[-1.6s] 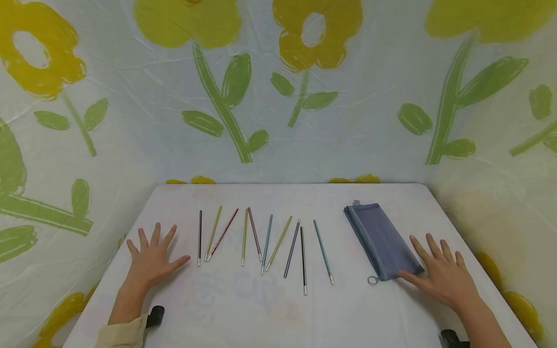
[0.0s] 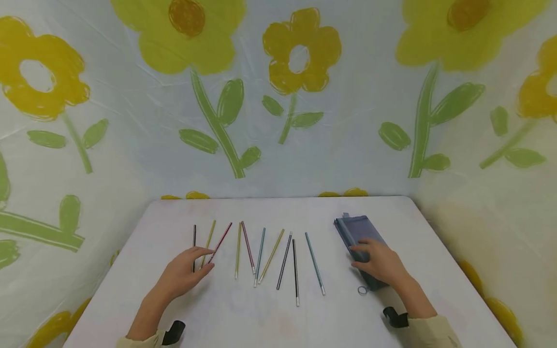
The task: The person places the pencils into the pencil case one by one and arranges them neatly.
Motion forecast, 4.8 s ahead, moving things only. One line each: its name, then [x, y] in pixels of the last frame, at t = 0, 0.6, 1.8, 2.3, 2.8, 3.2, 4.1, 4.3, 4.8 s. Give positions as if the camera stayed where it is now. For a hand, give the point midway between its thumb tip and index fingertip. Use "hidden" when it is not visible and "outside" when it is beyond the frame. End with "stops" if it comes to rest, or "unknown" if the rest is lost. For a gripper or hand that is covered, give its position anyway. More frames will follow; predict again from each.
left hand: [222, 261] [251, 271] [263, 272] [280, 264] [306, 252] [317, 244] [327, 251] stops
right hand: [361, 260] [359, 253] [369, 246] [363, 246] stops

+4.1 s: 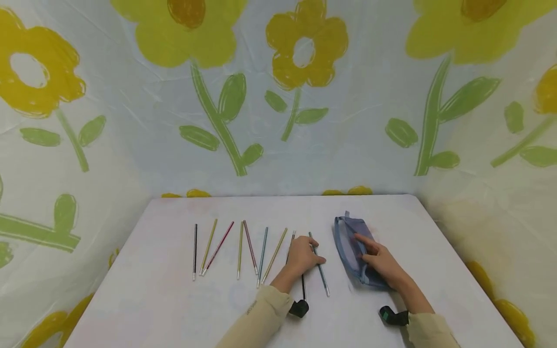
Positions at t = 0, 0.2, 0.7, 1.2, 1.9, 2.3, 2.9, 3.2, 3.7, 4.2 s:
blue mesh pencil case: [359, 251] [360, 253] [360, 253] [358, 252] [348, 254] [347, 254] [344, 252] [344, 252] [351, 251] [351, 252]
teal pencil: [319, 264] [318, 264] [320, 266] [319, 257] [328, 246] [328, 245] [329, 247] hidden hidden hidden
left hand: [332, 252] [330, 253] [332, 255] [331, 249] [337, 235] [337, 234] [340, 238] [337, 236] [319, 248] [314, 260]
right hand: [367, 247] [367, 247] [367, 247] [362, 247] [351, 245] [349, 246] [346, 243] [347, 243] [355, 241] [356, 238]

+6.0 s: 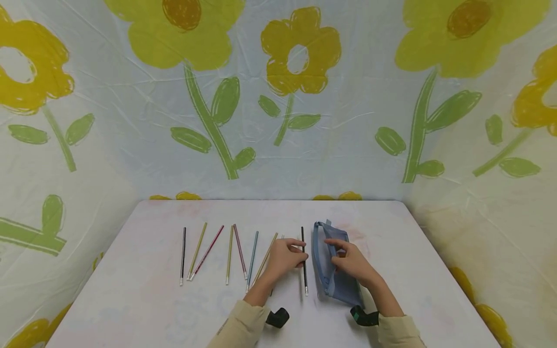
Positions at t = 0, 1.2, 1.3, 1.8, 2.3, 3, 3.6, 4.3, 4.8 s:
black pencil: [305, 260] [315, 257] [316, 257] hidden hidden hidden hidden hidden hidden
dark navy pencil: [278, 263] [278, 263] [278, 263] [278, 263] [278, 263] [277, 268] [280, 267] [284, 266] [295, 261]
left hand: [316, 250] [325, 247] [326, 249] [324, 251] [300, 256] [288, 262] [293, 266] [296, 266] [306, 259]

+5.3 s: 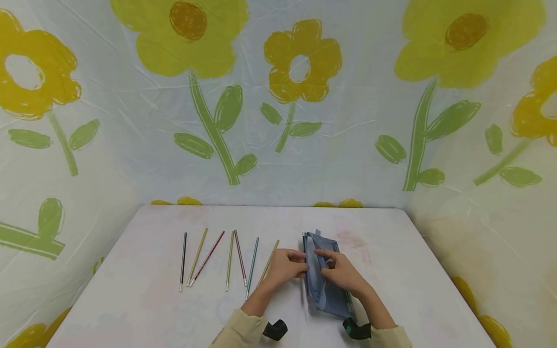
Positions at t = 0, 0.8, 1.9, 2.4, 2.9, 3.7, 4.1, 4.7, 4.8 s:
yellow pencil: [266, 268] [266, 268] [266, 268] [266, 268] [270, 272] [291, 267] [301, 266] [305, 265] [310, 270]
left hand: [317, 262] [323, 266] [294, 258] [284, 257] [286, 262] [303, 257] [312, 257] stops

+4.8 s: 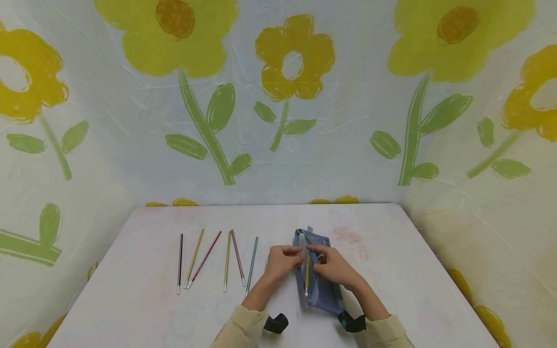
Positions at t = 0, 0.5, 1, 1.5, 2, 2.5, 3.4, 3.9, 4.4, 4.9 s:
yellow pencil: [307, 268] [295, 267] [296, 273] [289, 260] [298, 263] [302, 265] hidden hidden hidden hidden
left hand: [313, 255] [307, 264] [306, 275] [302, 268] [311, 271] [314, 273] [311, 271] [285, 268] [225, 267] [188, 256]

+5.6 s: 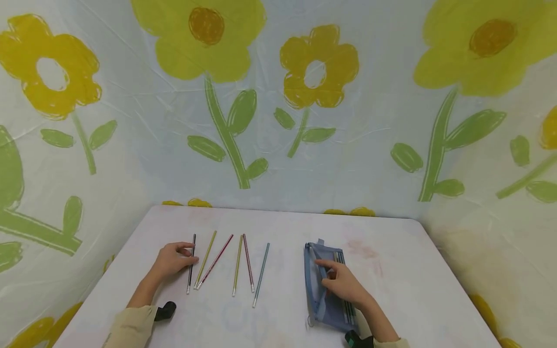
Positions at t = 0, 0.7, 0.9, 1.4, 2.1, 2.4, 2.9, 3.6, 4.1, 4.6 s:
dark navy pencil: [191, 263] [188, 262] [186, 263] [190, 260] [239, 260] [265, 263] [295, 267] [312, 273] [312, 276] [319, 273]
left hand: [205, 253] [201, 258] [199, 258] [201, 254] [252, 255] [276, 258] [307, 260] [321, 266] stops

